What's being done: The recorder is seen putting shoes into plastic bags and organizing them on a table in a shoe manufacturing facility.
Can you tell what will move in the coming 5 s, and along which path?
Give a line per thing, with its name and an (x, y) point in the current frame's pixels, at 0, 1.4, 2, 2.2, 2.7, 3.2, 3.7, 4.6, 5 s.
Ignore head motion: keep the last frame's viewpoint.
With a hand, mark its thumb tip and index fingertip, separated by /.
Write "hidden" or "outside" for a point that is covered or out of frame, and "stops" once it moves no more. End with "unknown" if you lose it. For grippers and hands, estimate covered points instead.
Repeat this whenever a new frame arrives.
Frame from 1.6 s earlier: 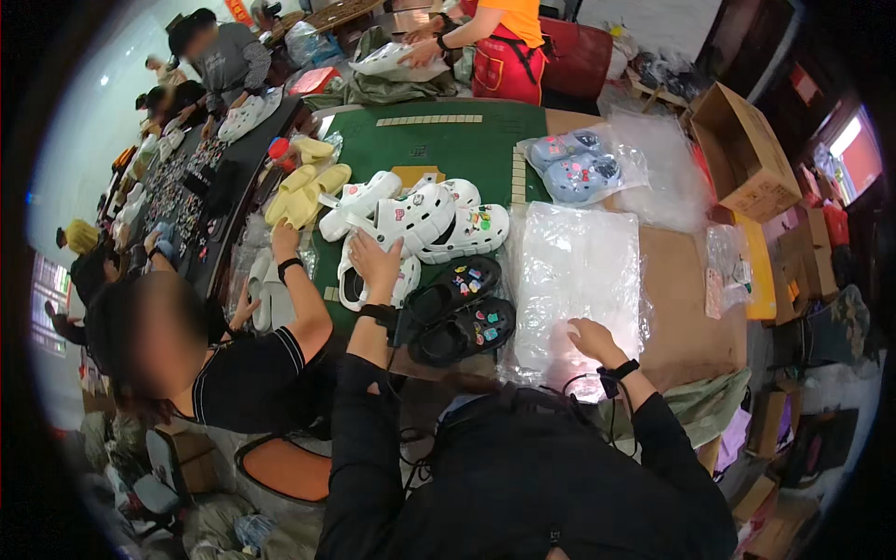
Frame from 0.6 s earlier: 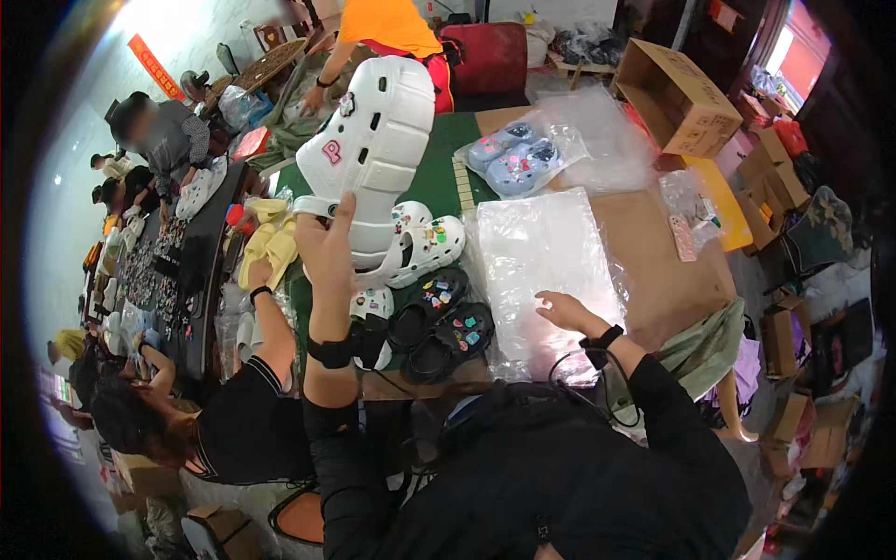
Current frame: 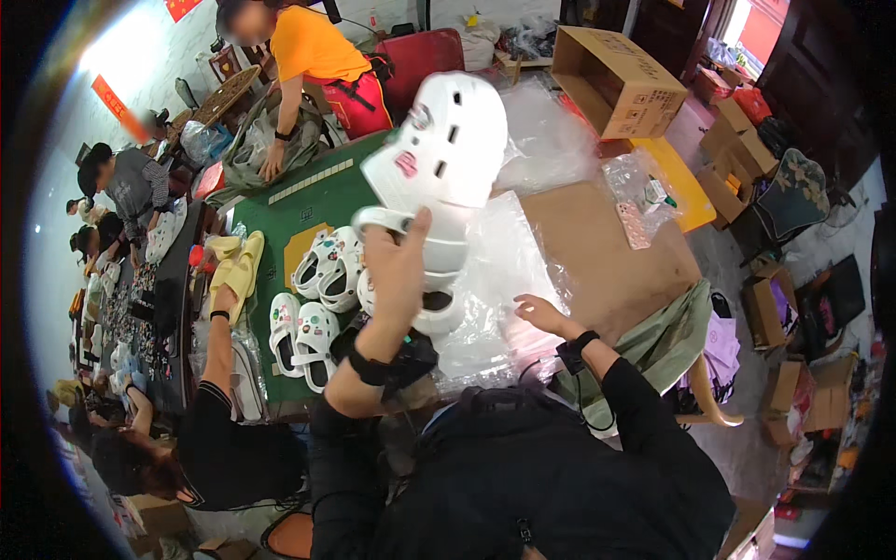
pair of white platform clogs with charms: (434, 182) (428, 286) (433, 286) (433, 290) (538, 265) (557, 319) (515, 339) (520, 317) (516, 315)
clear plastic bag: (497, 287) (497, 287) (497, 287) (497, 287) (482, 287) (468, 265) (466, 255) (455, 265) (460, 271)
left hand: (424, 212)/(414, 212) (485, 371)/(488, 359) (488, 370)/(492, 358) (481, 373)/(488, 361) (479, 360)/(487, 345) (466, 305)/(474, 289) (452, 311)/(467, 281) (462, 328)/(483, 301) (467, 320)/(474, 295)
right hand: (516, 313)/(516, 302) (479, 283)/(482, 270) (454, 303)/(457, 277) (447, 300)/(452, 280) (538, 272)/(538, 254) (583, 330)/(578, 308) (536, 336)/(532, 322) (526, 323)/(532, 307) (513, 322)/(521, 312)

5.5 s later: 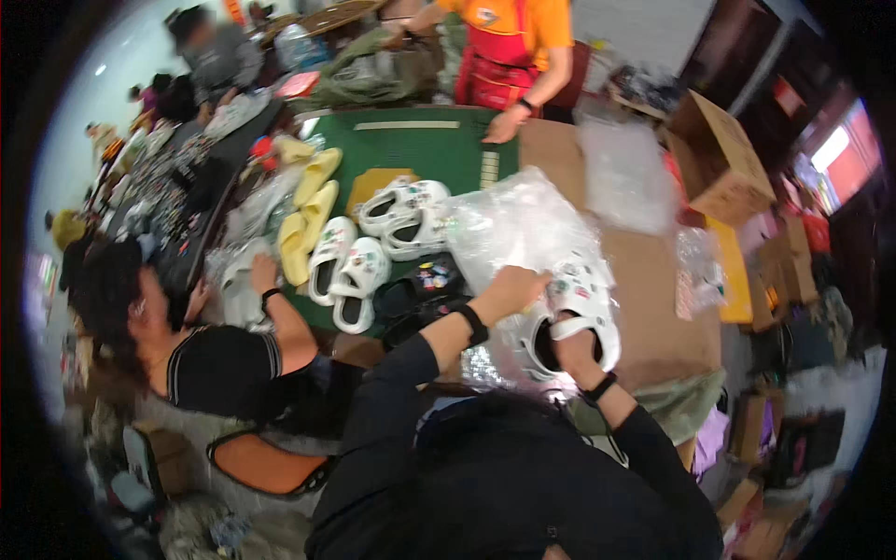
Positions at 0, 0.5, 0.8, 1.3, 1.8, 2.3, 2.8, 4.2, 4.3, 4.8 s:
pair of white platform clogs with charms: (571, 314) (556, 305) (556, 299) (552, 299) (555, 297) (546, 303) (535, 309) (524, 310) (524, 310) (534, 237)
clear plastic bag: (525, 245) (526, 244) (528, 235) (546, 227) (564, 230) (545, 260) (540, 269) (527, 274) (527, 274) (543, 258)
left hand: (538, 290)/(541, 283) (552, 288)/(559, 280) (564, 315)/(570, 305) (551, 299)/(554, 293) (537, 301)/(539, 278) (493, 311)/(491, 292) (480, 313)/(482, 316) (474, 313)/(474, 312) (473, 312)/(473, 313) (462, 232)/(464, 255)
right hand: (558, 328)/(560, 312) (543, 333)/(541, 320) (542, 328)/(538, 324) (553, 319)/(558, 306) (554, 313)/(561, 306) (546, 307)/(554, 306) (540, 342)/(547, 338) (569, 312)/(572, 309) (570, 313)/(572, 310) (594, 223)/(595, 234)

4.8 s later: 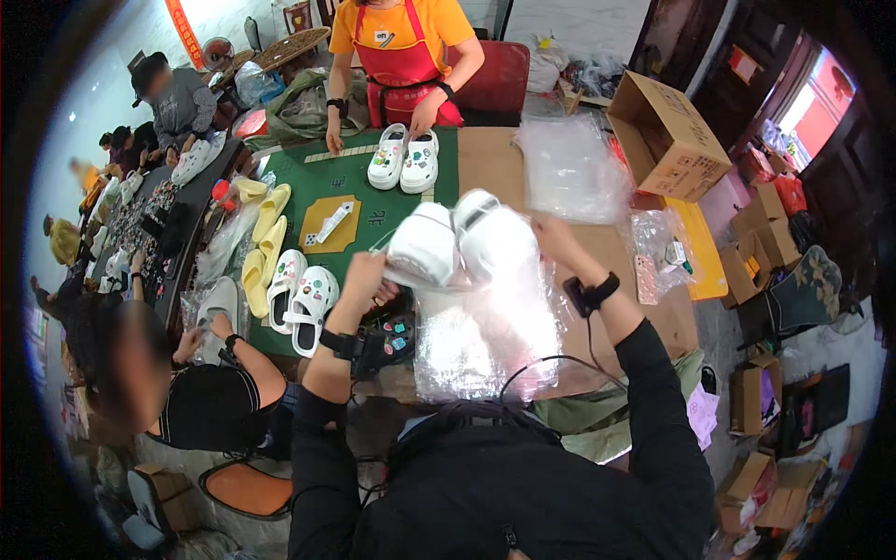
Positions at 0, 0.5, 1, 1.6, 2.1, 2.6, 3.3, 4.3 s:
pair of white platform clogs with charms: (462, 246) (428, 243) (430, 261) (427, 285) (466, 218) (493, 150) (478, 159) (478, 159)
clear plastic bag: (469, 266) (413, 230) (413, 260) (419, 280) (462, 220) (495, 155) (483, 168) (483, 168)
left hand: (390, 250)/(396, 272) (374, 237)/(393, 249) (505, 294)/(509, 279) (513, 369)/(501, 362) (452, 324)/(454, 313) (413, 361)/(407, 347) (412, 356)/(409, 345) (290, 286)/(284, 274)
right hand: (526, 224)/(531, 234) (515, 183)/(515, 189) (521, 255)/(495, 271) (505, 272)/(482, 288) (535, 220)/(514, 224) (524, 161)/(524, 165) (486, 301)/(482, 300) (481, 348)/(480, 342)

